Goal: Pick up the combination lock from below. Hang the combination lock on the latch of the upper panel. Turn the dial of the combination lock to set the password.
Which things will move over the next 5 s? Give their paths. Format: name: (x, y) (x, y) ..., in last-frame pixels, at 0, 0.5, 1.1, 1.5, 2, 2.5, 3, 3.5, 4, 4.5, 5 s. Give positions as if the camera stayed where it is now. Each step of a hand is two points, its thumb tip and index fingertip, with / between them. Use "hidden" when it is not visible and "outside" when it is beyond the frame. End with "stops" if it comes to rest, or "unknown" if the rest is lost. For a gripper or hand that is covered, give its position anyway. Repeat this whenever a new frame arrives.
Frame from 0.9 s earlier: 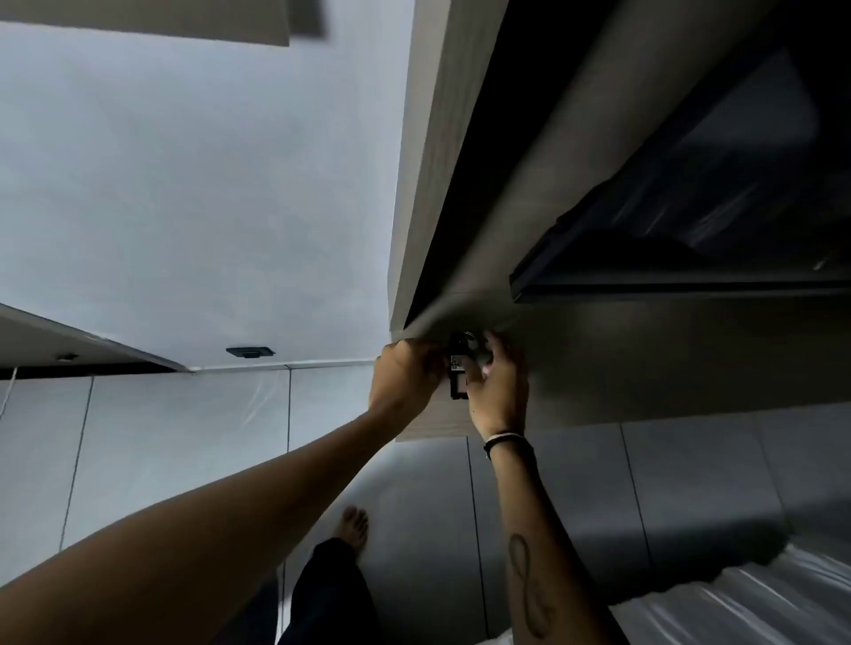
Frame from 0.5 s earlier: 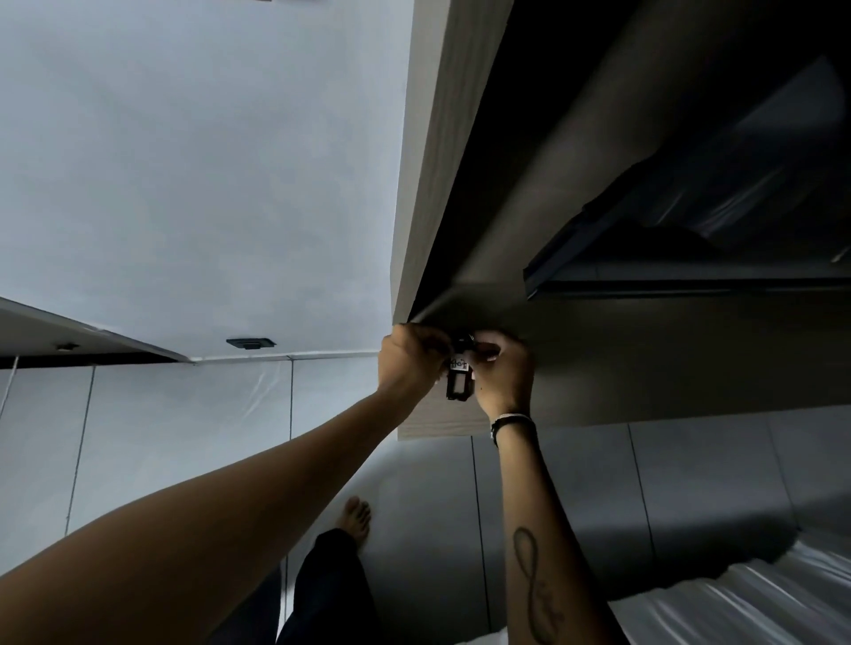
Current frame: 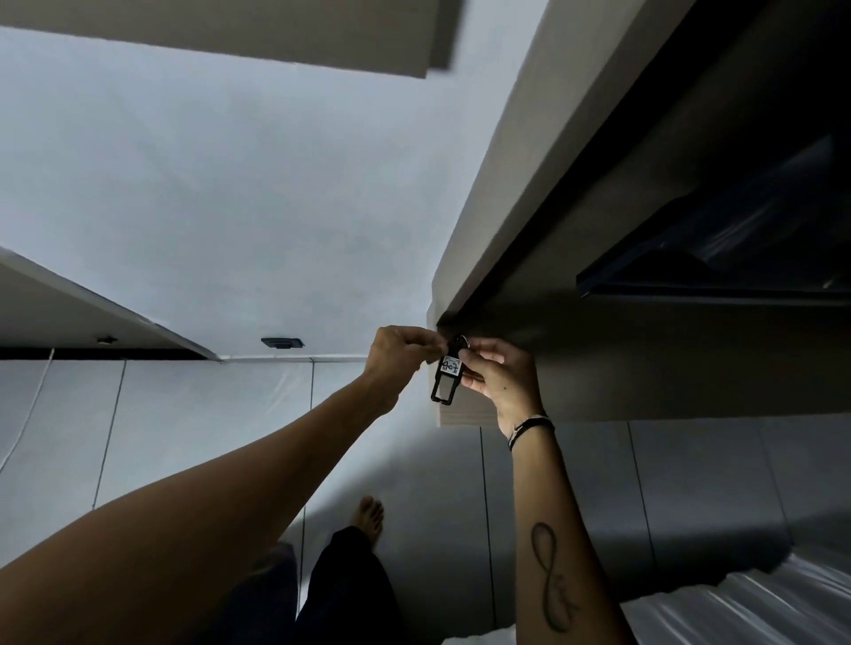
black key fob with white label and key ring: (449, 370) (278, 320) hidden hidden hidden hidden hidden hidden hidden hidden hidden
left hand: (441, 355)/(444, 351) (261, 304)/(259, 296) unknown
right hand: (464, 356)/(464, 351) (291, 304)/(305, 287) unknown

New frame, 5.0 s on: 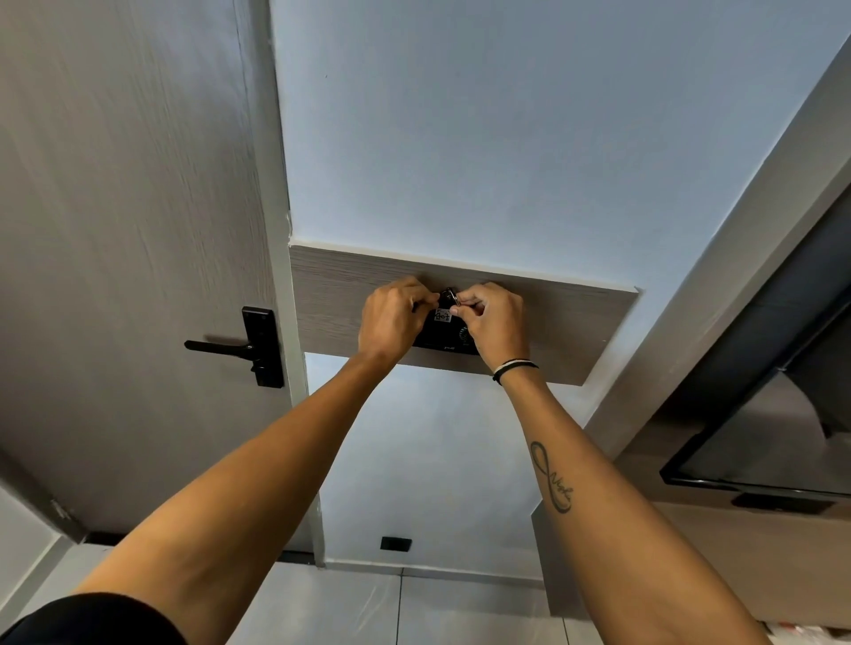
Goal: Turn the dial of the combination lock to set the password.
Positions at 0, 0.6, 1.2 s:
left hand: (429, 299)/(432, 297) (419, 299)/(425, 293) (397, 312)/(392, 260)
right hand: (453, 311)/(458, 304) (462, 311)/(465, 305) (496, 320)/(527, 273)

